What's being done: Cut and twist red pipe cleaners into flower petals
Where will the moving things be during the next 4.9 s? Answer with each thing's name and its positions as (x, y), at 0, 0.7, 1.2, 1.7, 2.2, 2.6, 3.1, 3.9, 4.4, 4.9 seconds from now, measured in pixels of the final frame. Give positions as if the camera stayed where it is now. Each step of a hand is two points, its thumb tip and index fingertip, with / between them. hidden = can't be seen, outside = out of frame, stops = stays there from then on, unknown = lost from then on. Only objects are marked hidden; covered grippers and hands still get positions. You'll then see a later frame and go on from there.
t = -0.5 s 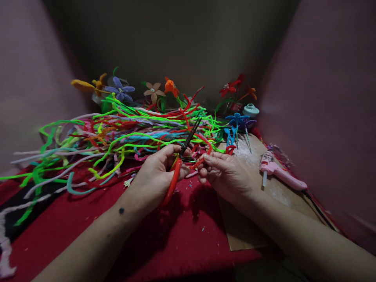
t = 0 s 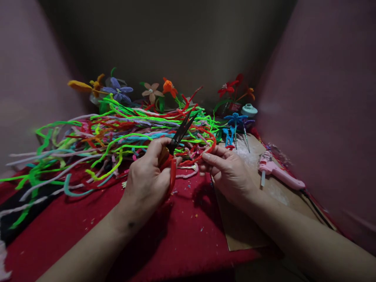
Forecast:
red and yellow handled scissors: (172, 147) (184, 162) (182, 162) (182, 161) (182, 161) (180, 157) (182, 162) (182, 161) (174, 153) (177, 156)
red pipe cleaner: (212, 146) (213, 140) (212, 140) (206, 144) (203, 144) (212, 138) (211, 140) (214, 139) (216, 140) (206, 146)
left hand: (179, 161)/(172, 144) (178, 170)/(183, 161) (173, 169)/(179, 157) (170, 168)/(175, 155) (169, 168)/(177, 158) (170, 168)/(178, 159) (169, 169)/(176, 164) (169, 171)/(176, 164) (173, 165)/(175, 152) (193, 171)/(187, 157)
right hand: (204, 155)/(205, 155) (212, 152)/(209, 152) (213, 149)/(212, 151) (212, 153)/(214, 151) (211, 154)/(213, 152) (212, 148)/(210, 150) (213, 151)/(210, 151) (212, 149)/(210, 153) (213, 150)/(207, 151) (203, 157)/(201, 160)

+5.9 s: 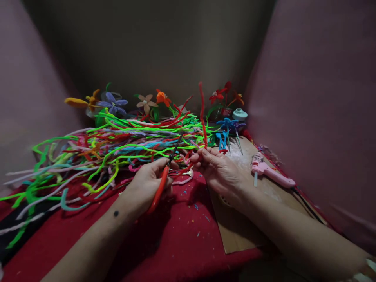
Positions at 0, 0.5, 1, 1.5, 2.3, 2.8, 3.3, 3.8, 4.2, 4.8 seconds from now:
red and yellow handled scissors: (168, 164) (164, 160) (143, 153) (115, 143) (170, 159) (167, 161) (162, 158) (177, 170) stops
red pipe cleaner: (205, 137) (204, 136) (162, 161) (158, 151) (184, 169) (195, 156) (209, 148) (212, 144) (210, 146) (209, 147)
left hand: (174, 183)/(179, 167) (178, 175)/(174, 164) (172, 162)/(165, 149) (144, 152)/(139, 145) (181, 173)/(174, 154) (173, 172)/(167, 150) (170, 170)/(166, 150) (169, 182)/(175, 162) (169, 181)/(174, 162) (163, 181)/(170, 162)
right hand: (201, 151)/(202, 153) (202, 151)/(203, 154) (185, 182)/(185, 187) (194, 167)/(191, 167) (191, 170)/(187, 173) (192, 163)/(189, 169) (198, 159)/(196, 160) (203, 151)/(201, 154) (202, 154)/(200, 158) (201, 155)/(201, 160)

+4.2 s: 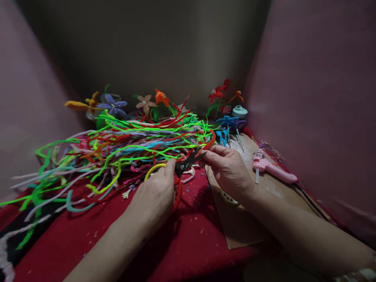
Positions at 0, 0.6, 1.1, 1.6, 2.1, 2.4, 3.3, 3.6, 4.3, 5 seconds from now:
red and yellow handled scissors: (179, 168) (179, 169) (180, 170) (177, 168) (181, 172) (181, 171) (168, 161) (166, 158) (181, 167) (162, 158)
left hand: (171, 180)/(176, 161) (165, 181)/(171, 161) (166, 181)/(172, 163) (172, 180)/(174, 165) (170, 183)/(176, 168) (169, 182)/(176, 169) (169, 173)/(167, 161) (180, 170)/(172, 152) (170, 178)/(177, 158) (175, 173)/(170, 158)
right hand: (202, 152)/(201, 156) (201, 154)/(202, 158) (201, 153)/(201, 158) (203, 152)/(201, 155) (202, 152)/(200, 154) (202, 153)/(201, 156) (202, 153)/(201, 154) (198, 160)/(196, 160) (193, 164)/(193, 165) (199, 156)/(199, 154)

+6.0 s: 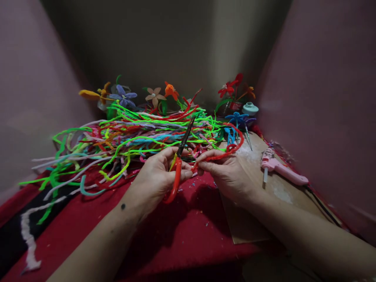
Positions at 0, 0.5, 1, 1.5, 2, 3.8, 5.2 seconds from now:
red and yellow handled scissors: (179, 154) (184, 153) (182, 161) (181, 167) (182, 170) (191, 169) (179, 157)
red pipe cleaner: (230, 153) (231, 157) (242, 150) (252, 149) (248, 147) (250, 147) (225, 144)
left hand: (199, 176)/(190, 154) (192, 172)/(189, 151) unknown
right hand: (200, 164)/(200, 163) (197, 166)/(197, 170) (206, 152)/(204, 154) (209, 147)/(212, 148) (209, 147)/(211, 148) (214, 146)/(217, 146) (203, 159)/(208, 157)

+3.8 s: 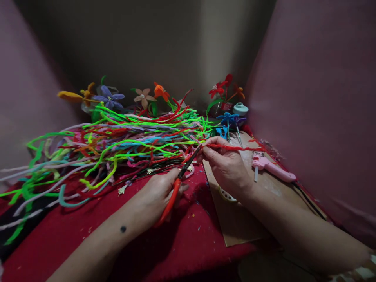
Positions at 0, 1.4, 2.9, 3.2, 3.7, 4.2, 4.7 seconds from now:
red and yellow handled scissors: (182, 172) (168, 161) (166, 168) stops
red pipe cleaner: (238, 148) (213, 146) (192, 137) (197, 141) (185, 138) (176, 136) (170, 132)
left hand: (185, 185)/(185, 186) (182, 177)/(182, 166) (153, 146)/(156, 145) (164, 133)/(170, 135) (153, 117)/(157, 119) (138, 105)/(145, 107) (165, 121)/(164, 123)
right hand: (203, 149)/(206, 148) (192, 162)/(197, 160) (221, 129)/(213, 135) (206, 137)/(198, 144) (213, 113)/(213, 112) (199, 122)/(199, 122) (181, 134)/(180, 136)

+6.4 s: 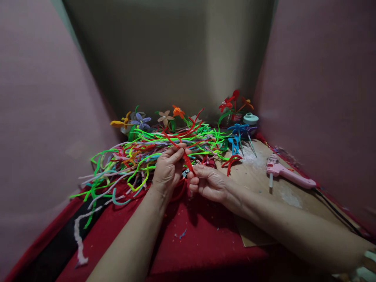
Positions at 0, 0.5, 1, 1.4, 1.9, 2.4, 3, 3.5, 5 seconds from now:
red pipe cleaner: (187, 159) (188, 159) (189, 161) (188, 160) (185, 169) (184, 163) (185, 164) (185, 167) (188, 166)
left hand: (186, 150)/(184, 146) (189, 150)/(185, 154) (193, 157)/(191, 161) (194, 159)/(188, 164) (189, 163)/(181, 170) (192, 166)/(187, 172) (193, 170)/(192, 174) (188, 177)/(189, 182) (190, 172)/(183, 178)
right hand: (189, 170)/(193, 170) (193, 167)/(199, 168) (194, 165)/(189, 171) (190, 171)/(191, 179) (188, 173)/(189, 181) (189, 177)/(189, 180) (190, 174)/(192, 179) (188, 181)/(191, 187) (191, 176)/(190, 180)

